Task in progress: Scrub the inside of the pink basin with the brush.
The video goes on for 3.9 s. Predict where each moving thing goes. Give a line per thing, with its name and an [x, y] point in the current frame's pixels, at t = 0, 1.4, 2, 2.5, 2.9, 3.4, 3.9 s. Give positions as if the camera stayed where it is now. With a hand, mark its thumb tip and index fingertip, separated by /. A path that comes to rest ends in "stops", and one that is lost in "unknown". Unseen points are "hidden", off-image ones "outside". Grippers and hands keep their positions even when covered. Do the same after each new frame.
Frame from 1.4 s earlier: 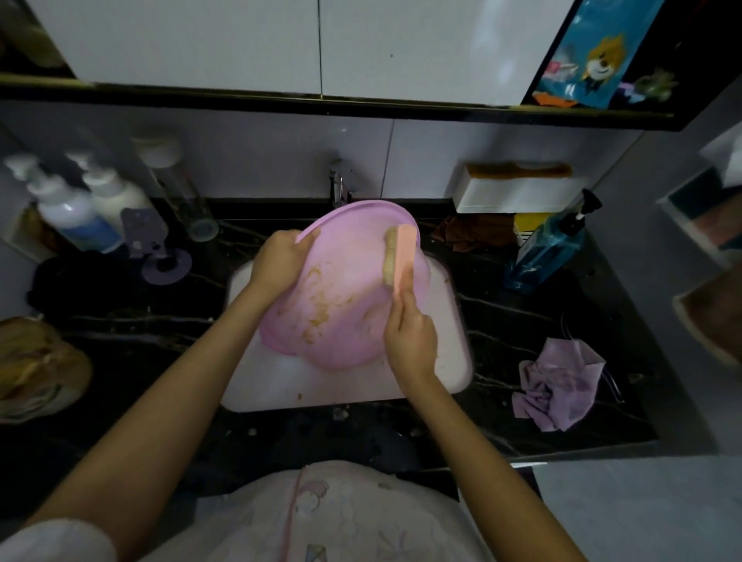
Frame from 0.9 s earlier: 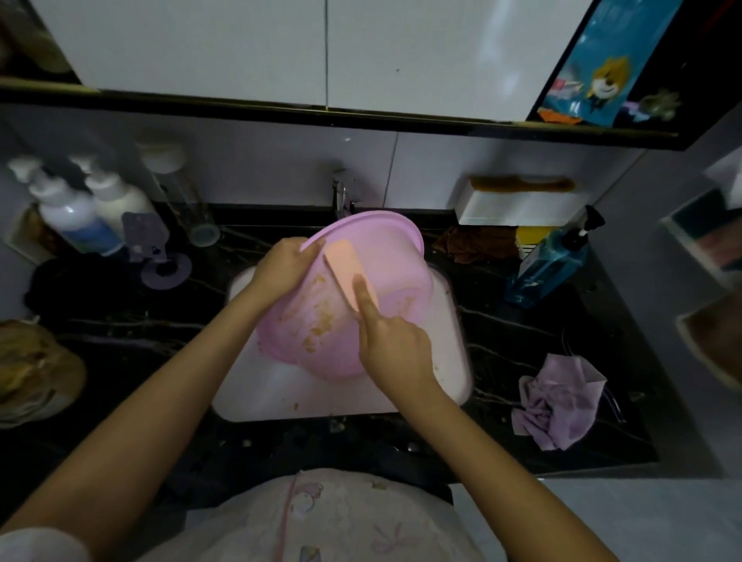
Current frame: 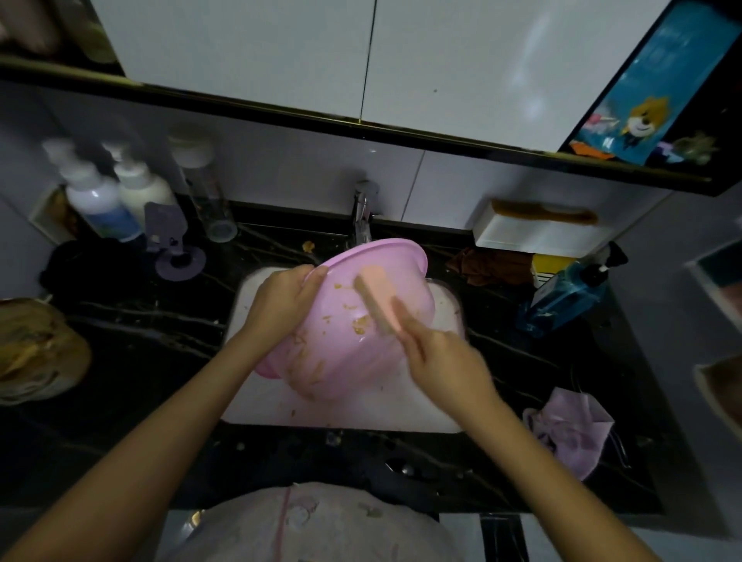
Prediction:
peach scrub brush: [387, 311] [378, 298] [446, 328] [400, 302] [431, 306] [414, 307] [382, 313]
left hand: [320, 267]/[311, 290] [342, 254]/[323, 284] [333, 246]/[313, 279] [339, 246]/[319, 277] [338, 244]/[317, 276] [346, 246]/[321, 277] [347, 249]/[325, 279]
right hand: [403, 329]/[396, 290] [389, 312]/[387, 277] [442, 322]/[444, 301] [403, 318]/[413, 284] [428, 315]/[443, 288] [407, 329]/[420, 289] [390, 328]/[382, 288]

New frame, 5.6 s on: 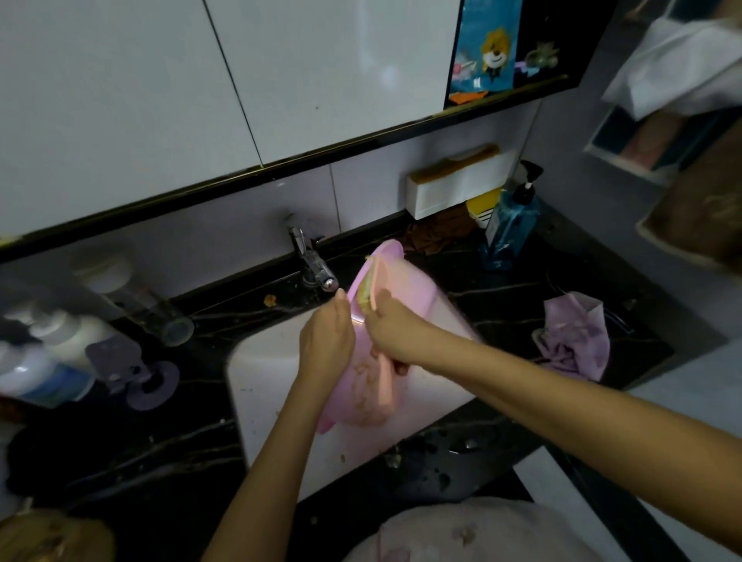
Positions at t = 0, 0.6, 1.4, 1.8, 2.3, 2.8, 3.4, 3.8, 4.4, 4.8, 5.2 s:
pink plastic basin: [373, 336] [365, 337] [355, 327] [354, 334] [363, 330] [357, 328] [359, 329] [356, 331] [360, 342] [359, 349] [366, 350]
peach scrub brush: [379, 319] [438, 279] [391, 291] [397, 301] [396, 287] [380, 347] [430, 319] [433, 307] [394, 340] [402, 304] [406, 279]
left hand: [333, 292]/[345, 322] [314, 291]/[323, 317] [287, 374]/[300, 386] [303, 315]/[314, 334] [316, 300]/[322, 317] [301, 292]/[311, 310] [312, 293]/[319, 313] [314, 297]/[318, 320] [318, 294]/[321, 326] [323, 294]/[321, 327] [340, 294]/[338, 327]
right hand: [371, 299]/[375, 298] [437, 286]/[428, 265] [401, 300]/[386, 267] [412, 311]/[397, 279] [401, 300]/[397, 268] [390, 375]/[387, 331] [423, 316]/[418, 301] [429, 315]/[436, 296] [409, 355]/[396, 314] [416, 317]/[405, 279] [413, 296]/[412, 269]

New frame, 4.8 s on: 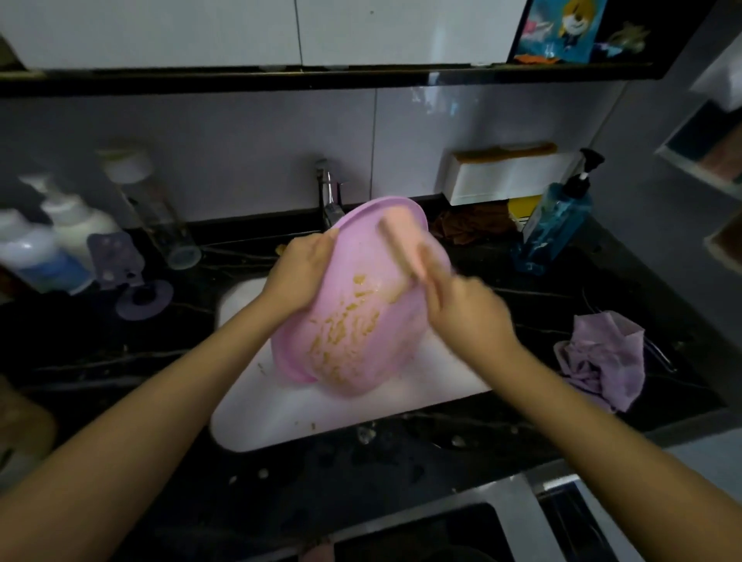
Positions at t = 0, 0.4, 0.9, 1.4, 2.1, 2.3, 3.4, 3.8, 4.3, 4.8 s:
pink plastic basin: [357, 297] [364, 297] [356, 295] [361, 293] [357, 293] [362, 296] [362, 301] [371, 289] [355, 311] [365, 294]
peach scrub brush: [415, 257] [426, 235] [380, 314] [379, 289] [394, 306] [425, 308] [437, 275] [405, 263] [407, 266] [400, 306]
left hand: [333, 227]/[322, 261] [350, 227]/[340, 266] [337, 219]/[332, 258] [347, 213]/[341, 255] [333, 216]/[328, 257] [346, 218]/[336, 259] [341, 225]/[334, 264] [297, 272]/[306, 292] [309, 273]/[315, 301] [331, 241]/[338, 264]
right hand: [427, 273]/[424, 231] [430, 252]/[435, 228] [383, 350]/[390, 286] [386, 315]/[397, 259] [382, 326]/[414, 287] [415, 313]/[433, 284] [432, 300]/[448, 255] [418, 299]/[411, 239] [399, 282]/[405, 245] [393, 339]/[405, 285]

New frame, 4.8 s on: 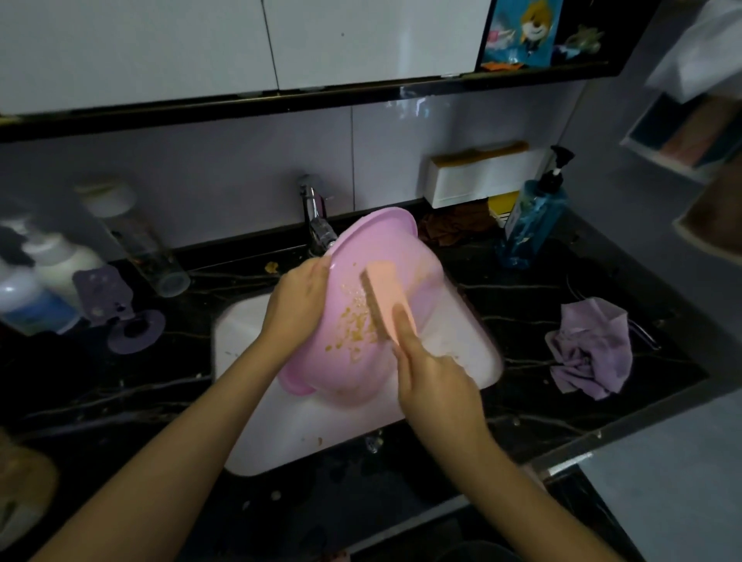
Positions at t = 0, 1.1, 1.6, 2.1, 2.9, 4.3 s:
pink plastic basin: [361, 305] [362, 306] [363, 302] [357, 300] [354, 300] [345, 291]
peach scrub brush: [397, 315] [410, 278] [419, 319] [387, 350] [403, 375] [331, 400]
left hand: [323, 256]/[331, 278] [321, 256]/[321, 291] [325, 254]/[324, 289] [306, 254]/[308, 291] [291, 254]/[290, 291] [274, 248]/[279, 282]
right hand: [393, 348]/[400, 294] [412, 301]/[424, 260] [408, 322]/[425, 296] [379, 348]/[396, 320] [402, 376]/[402, 343] [322, 407]/[318, 403]

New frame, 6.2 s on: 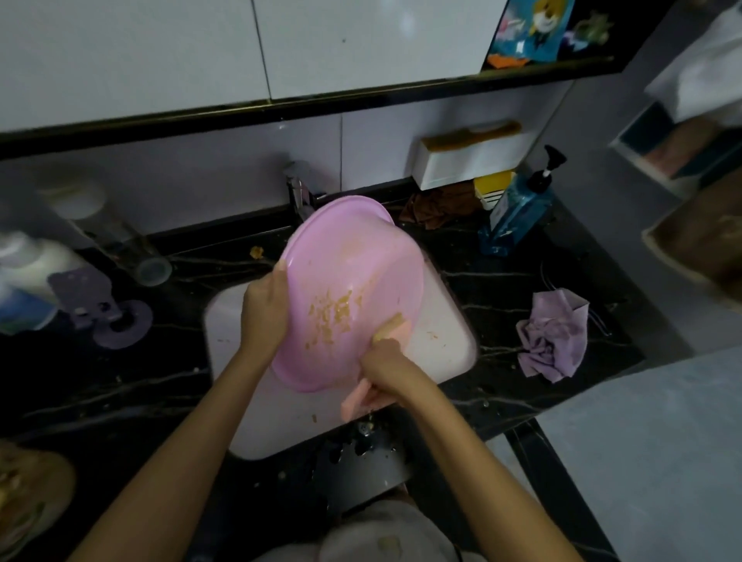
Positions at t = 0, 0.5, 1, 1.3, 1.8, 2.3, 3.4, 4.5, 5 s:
pink plastic basin: [345, 293] [351, 296] [353, 298] [354, 298] [346, 299] [352, 303] [379, 312] [349, 302] [341, 302]
peach scrub brush: hidden hidden [411, 350] [412, 288] [457, 292] [427, 250] [410, 276] [411, 289] [417, 287]
left hand: [275, 261]/[292, 292] [279, 267]/[291, 301] [278, 266]/[295, 302] [284, 267]/[297, 304] [273, 268]/[288, 301] [288, 268]/[293, 310] [340, 273]/[347, 312] [315, 257]/[314, 276] [302, 251]/[300, 278]

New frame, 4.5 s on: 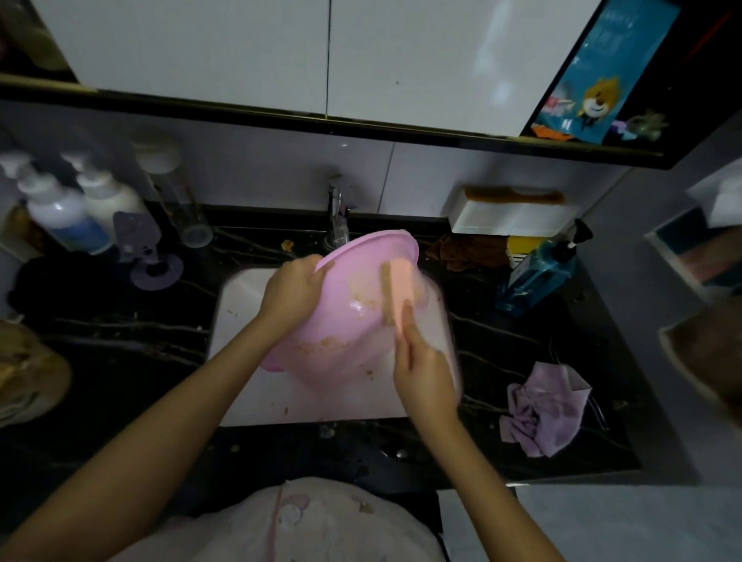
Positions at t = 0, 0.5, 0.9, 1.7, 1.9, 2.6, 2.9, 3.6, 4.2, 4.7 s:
peach scrub brush: [402, 311] [411, 313] [432, 314] [377, 299] [374, 293] [410, 281] [379, 290] [373, 303] [437, 318] [420, 295]
left hand: [326, 257]/[321, 275] [317, 249]/[309, 273] [311, 251]/[306, 272] [308, 252]/[303, 272] [324, 250]/[316, 270] [276, 302]/[276, 314] [312, 273]/[309, 291] [316, 262]/[313, 282] [314, 262]/[311, 279] [333, 280]/[325, 292]
right hand: [399, 335]/[412, 296] [409, 337]/[407, 312] [429, 326]/[426, 308] [390, 325]/[389, 283] [378, 314]/[383, 268] [415, 297]/[418, 261] [382, 309]/[383, 274] [377, 326]/[380, 288] [436, 322]/[439, 296] [415, 308]/[428, 279]

